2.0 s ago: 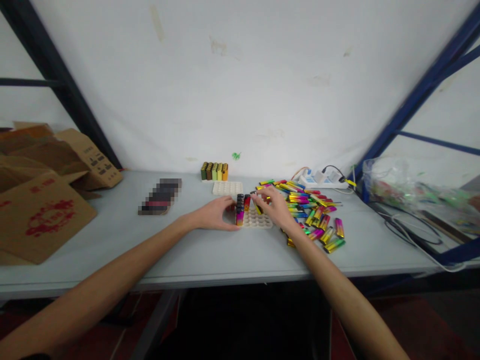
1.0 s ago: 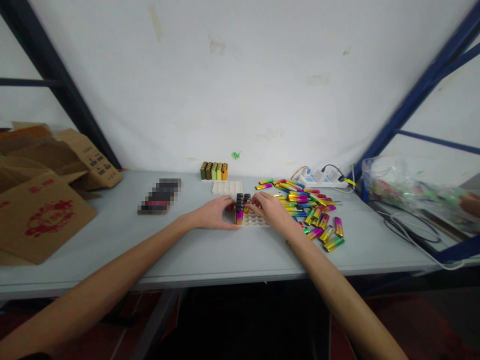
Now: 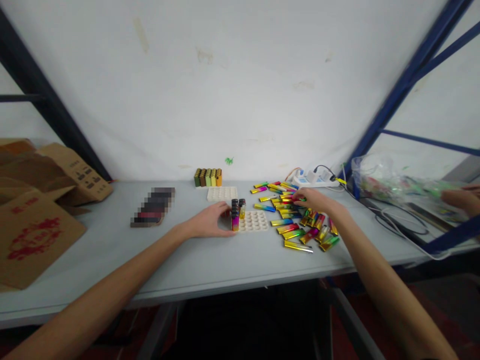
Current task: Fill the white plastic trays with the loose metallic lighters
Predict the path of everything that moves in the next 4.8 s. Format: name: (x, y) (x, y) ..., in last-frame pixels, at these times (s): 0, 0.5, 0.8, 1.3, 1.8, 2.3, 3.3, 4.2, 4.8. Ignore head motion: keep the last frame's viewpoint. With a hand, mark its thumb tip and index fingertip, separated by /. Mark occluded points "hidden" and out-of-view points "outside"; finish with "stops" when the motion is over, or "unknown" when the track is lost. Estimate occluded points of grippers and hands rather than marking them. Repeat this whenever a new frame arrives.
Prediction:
magenta and gold lighter: (300, 199) (294, 184) (273, 194) (265, 197) (269, 202) (253, 207) (242, 214) stops
right hand: (294, 203)/(293, 202) (289, 183)/(288, 186) (272, 188)/(272, 192) (265, 186)/(264, 202) (267, 193)/(270, 206) (251, 203)/(251, 208) (252, 211)/(257, 214) (300, 204)/(296, 203) (303, 205)/(297, 204)

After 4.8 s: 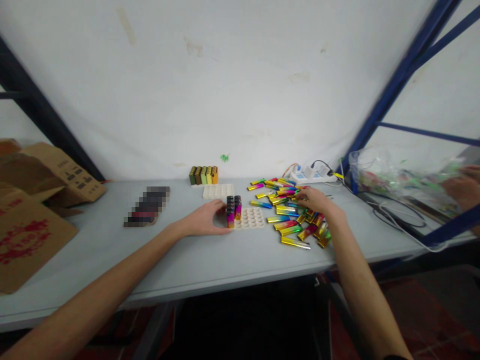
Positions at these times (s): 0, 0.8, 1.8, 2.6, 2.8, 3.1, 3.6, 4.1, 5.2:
green and gold lighter: hidden (295, 189) (256, 201) (257, 200) (252, 204) (245, 211) (239, 215) stops
right hand: (300, 201)/(295, 200) (289, 186)/(286, 183) (249, 190)/(255, 207) (253, 189)/(252, 207) (246, 194)/(247, 203) (241, 202)/(248, 209) (235, 211)/(244, 216) (248, 209)/(253, 213) (289, 213)/(289, 208)

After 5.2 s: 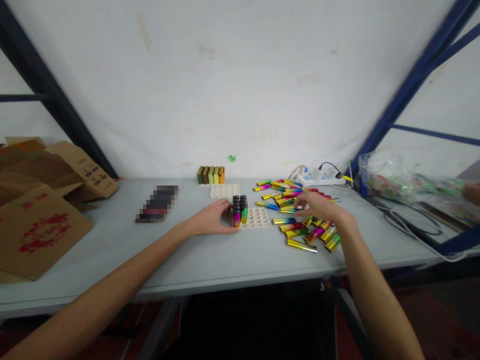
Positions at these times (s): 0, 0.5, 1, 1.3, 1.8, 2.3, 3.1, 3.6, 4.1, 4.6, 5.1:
blue and gold lighter: (289, 210) (278, 202) (268, 200) (270, 200) (272, 203) (271, 203) (252, 212) (243, 215) (241, 219) stops
magenta and gold lighter: hidden hidden hidden hidden hidden hidden hidden hidden hidden (295, 193) (285, 189)
right hand: (295, 215)/(295, 210) (275, 202)/(275, 200) (266, 195)/(265, 198) (261, 197)/(272, 209) (264, 200)/(272, 209) (263, 202)/(271, 210) (251, 211)/(263, 218) (242, 222)/(250, 222) (292, 194)/(289, 192) (293, 196)/(291, 194) (283, 184)/(285, 192)

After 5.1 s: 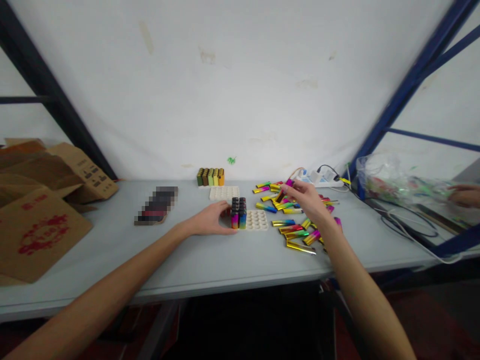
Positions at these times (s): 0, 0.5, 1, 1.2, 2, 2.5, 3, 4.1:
magenta and gold lighter: (284, 191) (267, 199) (272, 204) (272, 204) (253, 206) (249, 209) stops
right hand: (282, 186)/(284, 194) (265, 193)/(265, 204) (270, 191)/(275, 208) (269, 188)/(270, 207) (252, 206)/(253, 200) (250, 209)/(249, 205) (252, 214)/(251, 211) (290, 200)/(289, 196)

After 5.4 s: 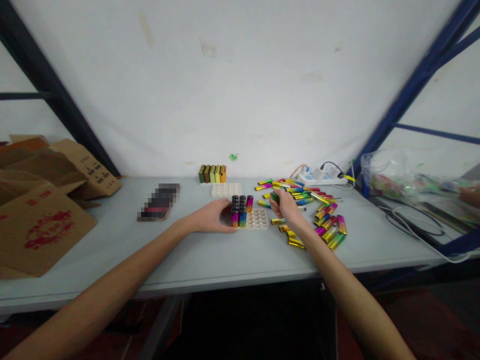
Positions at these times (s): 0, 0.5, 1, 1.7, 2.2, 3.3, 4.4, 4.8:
green and gold lighter: (275, 199) (269, 197) (253, 207) (250, 208) (250, 207) (250, 207) (250, 207) hidden
blue and gold lighter: hidden hidden hidden hidden hidden (284, 197) (257, 208) (251, 209)
right hand: (272, 190)/(278, 206) (268, 187)/(263, 200) (252, 201)/(256, 206) (253, 209)/(255, 210) (306, 203)/(300, 200) (280, 183)/(284, 200) (252, 202)/(259, 207) (249, 212)/(256, 214)

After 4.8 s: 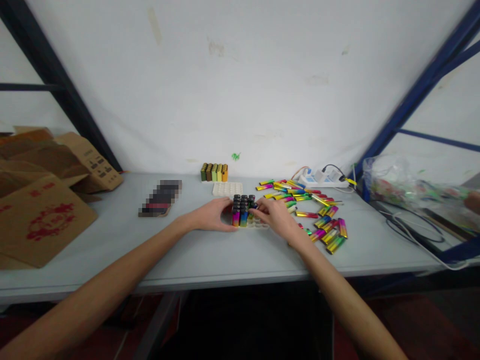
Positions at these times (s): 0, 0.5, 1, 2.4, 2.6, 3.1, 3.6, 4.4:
silver and gold lighter: hidden hidden (291, 197) (274, 200) (273, 198) (257, 208) (253, 214) (252, 213)
right hand: (250, 211)/(257, 214) (287, 213)/(282, 212) (285, 191)/(284, 198) (268, 199)/(280, 208) (264, 195)/(275, 206) (260, 202)/(266, 210) (254, 213)/(261, 219) (282, 221)/(281, 218)

